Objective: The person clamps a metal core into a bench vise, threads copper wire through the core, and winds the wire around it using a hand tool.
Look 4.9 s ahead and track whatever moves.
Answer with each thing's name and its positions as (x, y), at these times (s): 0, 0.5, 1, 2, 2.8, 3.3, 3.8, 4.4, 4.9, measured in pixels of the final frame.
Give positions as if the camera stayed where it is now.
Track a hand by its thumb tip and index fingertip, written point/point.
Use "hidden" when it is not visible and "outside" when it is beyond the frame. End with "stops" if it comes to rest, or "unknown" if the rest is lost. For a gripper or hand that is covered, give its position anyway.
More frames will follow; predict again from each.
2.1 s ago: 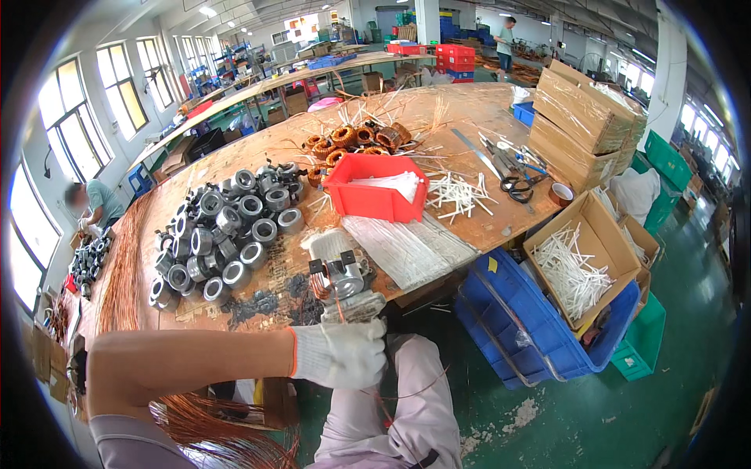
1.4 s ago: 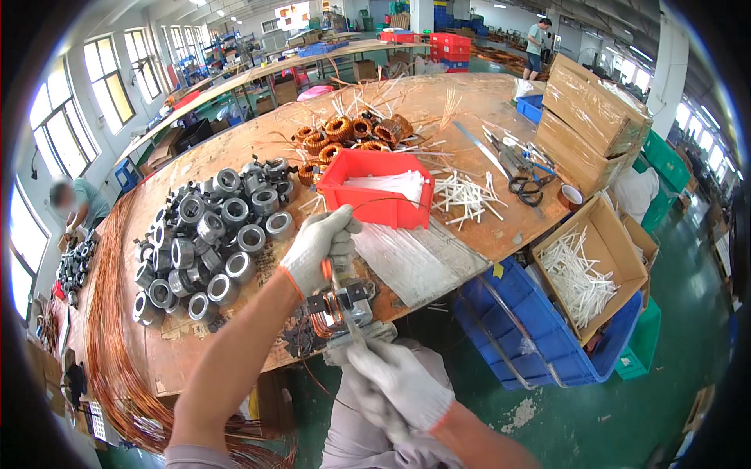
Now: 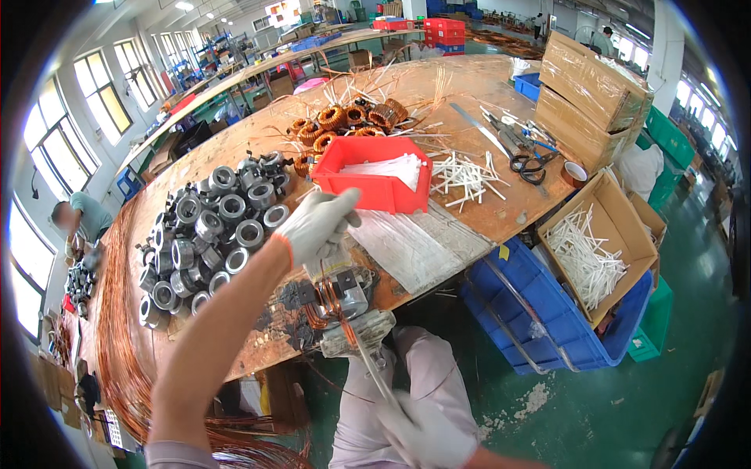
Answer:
copper wire strand: (324, 267) (410, 410) (325, 261) (467, 250) (381, 389) (389, 403) (375, 271) (341, 381) (357, 343)
orange-tipped hook tool: (381, 387) (369, 386) (356, 384) (329, 330) (371, 368) (392, 384) (532, 399) (422, 463) (553, 451)
left hand: (359, 197)/(352, 223) (372, 396)/(415, 346) (351, 177)/(343, 209) (305, 200)/(311, 222) (205, 170)/(320, 159) (283, 306)/(364, 247) (458, 205)/(431, 224) (391, 207)/(363, 221) (442, 391)/(432, 375)
right hand: (380, 415)/(372, 413) outside (360, 420)/(354, 428) (320, 337)/(312, 364) outside (400, 417)/(392, 419) (513, 424)/(505, 411) outside (544, 459)/(545, 463)

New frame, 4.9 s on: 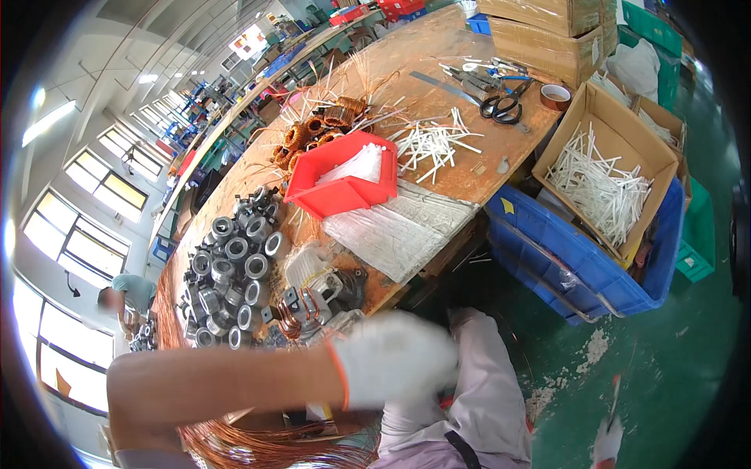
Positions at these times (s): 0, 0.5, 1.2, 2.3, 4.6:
copper wire strand: (355, 339) (339, 275) (371, 376) (345, 369) (425, 297)
orange-tipped hook tool: (613, 410) (367, 377) (457, 450) (430, 436) (473, 398)
left hand: (429, 376)/(419, 361) (371, 156)/(368, 196) (324, 208)/(321, 229) (313, 207)/(311, 238) (397, 300)/(364, 286)
right hand: (603, 421)/(605, 424) (375, 408)/(377, 423) outside/(471, 466) (444, 468)/(440, 453) (437, 412)/(437, 417)

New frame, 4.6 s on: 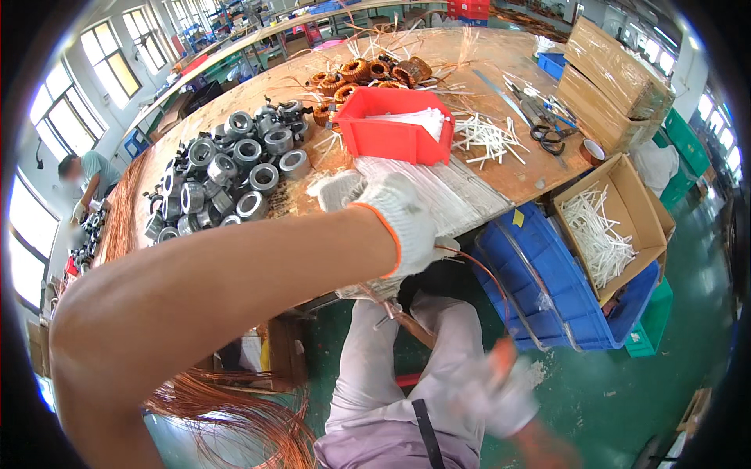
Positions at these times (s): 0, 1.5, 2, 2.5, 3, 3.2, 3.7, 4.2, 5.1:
metal ring core: hidden (376, 217) (371, 228) (372, 236) (367, 237) (363, 237) (365, 237) (374, 239) (374, 239)
copper wire strand: (475, 265) (453, 231) (397, 358) (372, 418) (380, 422) (380, 408) (522, 279) (386, 122) (339, 193)
orange-tipped hook tool: (495, 375) (395, 336) (393, 338) (334, 395) (431, 319) (436, 294) (403, 277) (398, 352) (416, 310)
metal vise handle: (388, 314) (439, 290) (390, 322) (364, 326) (424, 306) (405, 318) (405, 307) (406, 312) (400, 317)
left hand: (448, 259)/(410, 235) (390, 225)/(381, 194) (371, 241)/(354, 203) (369, 252)/(350, 210) (368, 254)/(354, 214) (381, 257)/(365, 214) (369, 245)/(363, 219) (319, 186)/(354, 199) (334, 92)/(347, 129)
right hand: (456, 385)/(451, 391) (369, 339)/(364, 326) (366, 345)/(358, 331) (341, 380)/(321, 338) (430, 311)/(428, 291) (428, 298)/(424, 290) (426, 240)/(430, 232) (400, 301)/(404, 294) (414, 330)/(425, 296)

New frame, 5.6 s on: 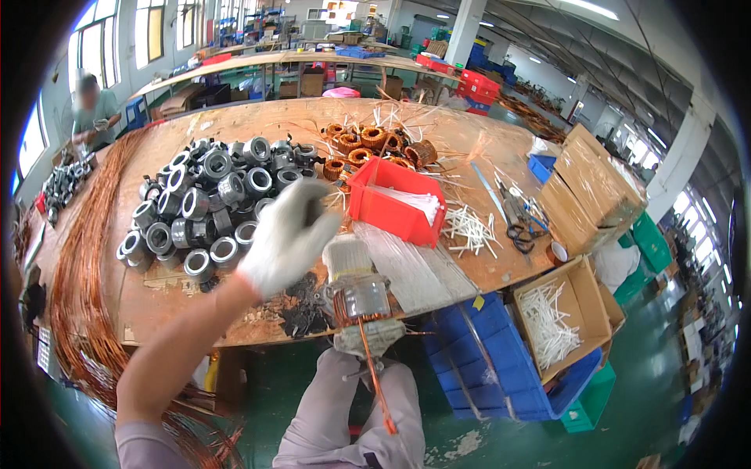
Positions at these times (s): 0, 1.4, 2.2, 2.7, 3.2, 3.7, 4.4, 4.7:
copper wire strand: (373, 375) (361, 386) (361, 427) (233, 307) (389, 278) (333, 399) (351, 353) (489, 347)
orange-tipped hook tool: (401, 448) hidden hidden (380, 382) (393, 427) (370, 426) (345, 423) (410, 420)
left hand: (335, 217)/(323, 195) (349, 203)/(376, 218) (394, 345)/(398, 299) (339, 184)/(360, 217) (424, 185)/(412, 223) (412, 321)/(390, 242) (382, 214)/(361, 225) (469, 308)/(436, 303)
right hand: outside outside outside (375, 414)/(365, 384) (392, 465)/(374, 440) outside (358, 451)/(337, 440) (416, 449)/(387, 440)

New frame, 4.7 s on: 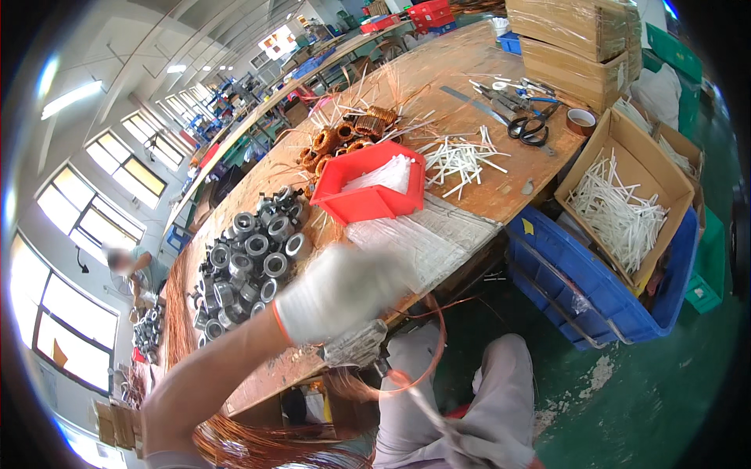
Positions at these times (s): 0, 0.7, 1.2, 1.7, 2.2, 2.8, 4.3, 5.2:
copper wire strand: (441, 334) (464, 393) (339, 315) (398, 353) (410, 360) (360, 354) (390, 382) (388, 383)
orange-tipped hook tool: (432, 416) (436, 420) (381, 401) (424, 272) (412, 244) (423, 248) stops
left hand: (408, 291)/(388, 293) (423, 353)/(414, 338) (326, 318)/(323, 277) (352, 339)/(350, 305) (350, 340)/(355, 308) (412, 422)/(427, 417) (466, 459)/(463, 460) (466, 462)/(464, 461)
right hand: (460, 442)/(440, 433) (477, 451)/(450, 443) (420, 428)/(391, 427) (451, 243)/(451, 229) (434, 234)/(434, 228) (452, 435)/(453, 428) (506, 467)/(514, 452) (510, 465)/(515, 449)

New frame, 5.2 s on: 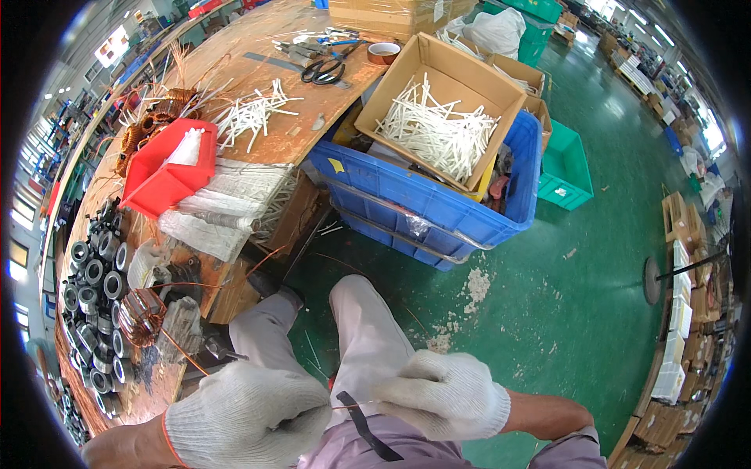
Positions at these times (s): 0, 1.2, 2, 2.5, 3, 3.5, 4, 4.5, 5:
left hand: (323, 424)/(322, 423) (327, 420)/(325, 416) (337, 419)/(341, 407) (337, 417)/(341, 408) (335, 415)/(338, 408) (324, 411)/(333, 399) (322, 411)/(318, 408) (326, 414)/(325, 412) (321, 415)/(323, 402)
right hand: (386, 409)/(376, 392) (363, 410)/(352, 393) (357, 409)/(346, 391) (362, 404)/(349, 386) (366, 412)/(352, 393) (361, 405)/(347, 384) (345, 410)/(333, 390) (352, 412)/(338, 385) (352, 404)/(328, 356)

